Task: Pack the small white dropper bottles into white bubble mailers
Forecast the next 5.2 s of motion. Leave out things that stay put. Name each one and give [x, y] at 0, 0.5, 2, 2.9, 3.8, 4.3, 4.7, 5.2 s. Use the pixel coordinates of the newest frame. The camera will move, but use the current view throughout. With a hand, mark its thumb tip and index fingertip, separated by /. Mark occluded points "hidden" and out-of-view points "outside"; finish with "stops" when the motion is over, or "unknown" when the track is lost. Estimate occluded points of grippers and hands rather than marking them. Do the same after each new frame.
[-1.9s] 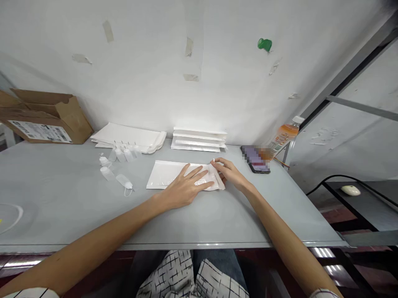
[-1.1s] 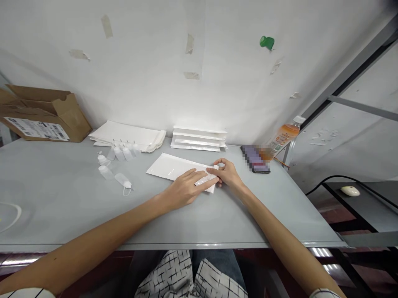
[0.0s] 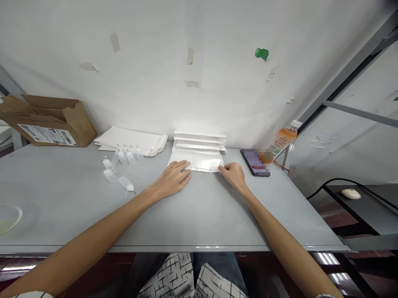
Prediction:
white bubble mailer: hidden hidden [133, 139] [198, 178] [204, 184] [204, 184] [198, 184] [191, 185]
small white dropper bottle: [126, 184] [126, 184] [126, 184] [126, 184] [141, 174] [150, 169] [224, 162] [216, 172]
left hand: [189, 176]/[190, 176] [190, 170]/[191, 167] [101, 130]/[108, 133] [106, 131]/[113, 132] unknown
right hand: [222, 169]/[228, 175] [221, 165]/[227, 176] [152, 142]/[151, 145] [225, 184]/[216, 183] [102, 181]/[117, 176] [141, 177]/[149, 180] [216, 165]/[220, 166] [219, 168]/[222, 173]

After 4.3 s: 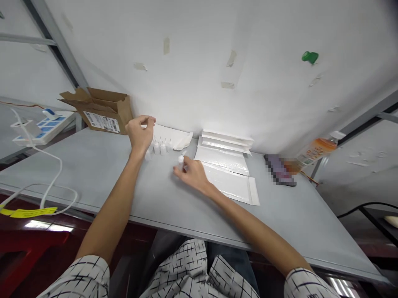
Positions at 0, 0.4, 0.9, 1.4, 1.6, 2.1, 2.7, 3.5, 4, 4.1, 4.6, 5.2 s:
white bubble mailer: [229, 184] [220, 182] [213, 182] [207, 172] stops
small white dropper bottle: [182, 161] [251, 165] [242, 173] [241, 172] [237, 175] hidden hidden hidden hidden hidden hidden hidden
small white dropper bottle: hidden hidden hidden hidden hidden hidden hidden [250, 173] [240, 175] [241, 175] hidden hidden
right hand: [175, 168]/[181, 171] [244, 167]/[247, 168] [246, 169]/[247, 175] [246, 172]/[246, 175] [240, 177]/[238, 180] [237, 178]/[234, 177] [235, 179]/[231, 180] [245, 176]/[243, 173] [242, 176]/[249, 185] [243, 174]/[245, 182] [236, 175]/[233, 177] [236, 176]/[235, 177]

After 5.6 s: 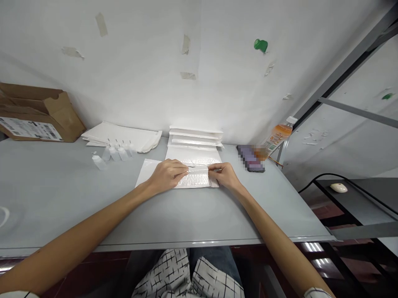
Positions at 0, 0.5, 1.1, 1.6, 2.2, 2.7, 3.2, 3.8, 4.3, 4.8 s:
white bubble mailer: [178, 175] [177, 175] [176, 176] [172, 177] [163, 175] [199, 150] [195, 151] stops
left hand: [187, 171]/[189, 174] [187, 173]/[191, 173] [195, 192]/[200, 174] [196, 193]/[201, 179] [183, 174]/[202, 175] [188, 168]/[190, 161] [178, 161]/[185, 156] [124, 133]/[127, 129] [109, 146]/[113, 136] [109, 147]/[115, 137]
right hand: [206, 172]/[203, 173] [217, 166]/[217, 172] [211, 175]/[217, 178] [206, 174]/[203, 174] [208, 180]/[199, 175] [228, 152]/[225, 151] [219, 147]/[217, 151] [228, 145]/[225, 147] stops

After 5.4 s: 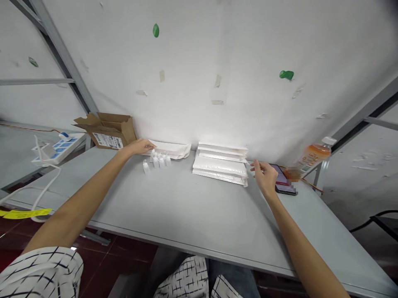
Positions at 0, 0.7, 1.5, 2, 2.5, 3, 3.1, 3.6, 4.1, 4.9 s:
white bubble mailer: [167, 147] [185, 120] [218, 173] [220, 186] [209, 189] [207, 187] [207, 187] [210, 185] [201, 186] [168, 190]
small white dropper bottle: [152, 154] [175, 126] [216, 196] [234, 182] [235, 185] [237, 192] [237, 192] [232, 189] hidden hidden
left hand: [154, 147]/[156, 149] [168, 122]/[171, 122] [210, 183]/[207, 182] [208, 184]/[205, 183] [211, 207]/[215, 190] [212, 196]/[212, 194] [212, 194]/[212, 193] [211, 187]/[213, 187] [209, 198]/[213, 181] [180, 201]/[190, 186]
right hand: [255, 159]/[250, 167] [257, 157]/[253, 165] [217, 186]/[229, 194] [235, 178]/[239, 183] [237, 185]/[240, 188] [242, 196]/[246, 197] [241, 194]/[245, 197] [237, 193]/[237, 196] [225, 192]/[222, 195] [204, 159]/[205, 163]

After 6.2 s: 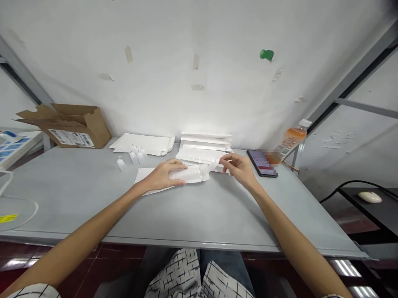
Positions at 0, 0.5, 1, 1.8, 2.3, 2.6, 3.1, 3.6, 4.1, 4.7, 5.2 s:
white bubble mailer: [173, 176] [174, 180] [176, 175] [200, 168] [199, 173] [195, 194] [202, 179] [207, 158] [206, 155] stops
left hand: [187, 183]/[188, 170] [188, 186]/[192, 175] [188, 183]/[191, 169] [180, 165]/[178, 159] [185, 169]/[184, 169] [188, 187]/[193, 184] [187, 185]/[194, 163] [185, 155]/[180, 168] [185, 150]/[179, 143] [129, 161]/[105, 144] [131, 168]/[124, 160]
right hand: [220, 160]/[222, 164] [202, 182]/[198, 184] [209, 170]/[216, 182] [235, 150]/[231, 156] [224, 160]/[222, 148] [220, 165]/[212, 163] [229, 160]/[226, 158] [234, 161]/[233, 161] [228, 153]/[238, 160] [221, 140]/[221, 143] [162, 151]/[159, 148]

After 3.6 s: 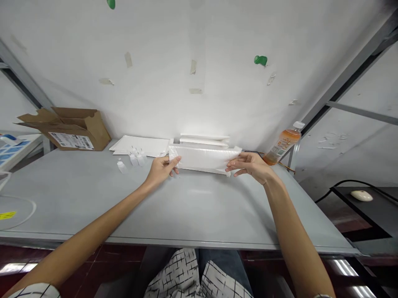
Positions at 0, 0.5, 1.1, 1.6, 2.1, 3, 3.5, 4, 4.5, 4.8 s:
white bubble mailer: [142, 146] [142, 146] [142, 146] [143, 145] [137, 105] [182, 188] stops
small white dropper bottle: [122, 167] [122, 167] [122, 167] [119, 165] [117, 167] [204, 171] [209, 177] [215, 178] [212, 174] [208, 175]
left hand: [183, 157]/[178, 169] [184, 151]/[178, 144] [128, 163]/[105, 146] [130, 169]/[123, 162] [127, 168]/[127, 164] [211, 173]/[209, 167] [211, 188]/[208, 177] [204, 188]/[206, 190] [203, 178]/[206, 180] [204, 176]/[205, 178]
right hand: [230, 163]/[229, 162] [225, 154]/[235, 162] [218, 142]/[218, 144] [161, 153]/[158, 150] [162, 121]/[160, 124] [210, 174]/[209, 175] [213, 170]/[214, 175] [218, 170]/[219, 176] [217, 174]/[216, 176] [210, 184]/[209, 183]

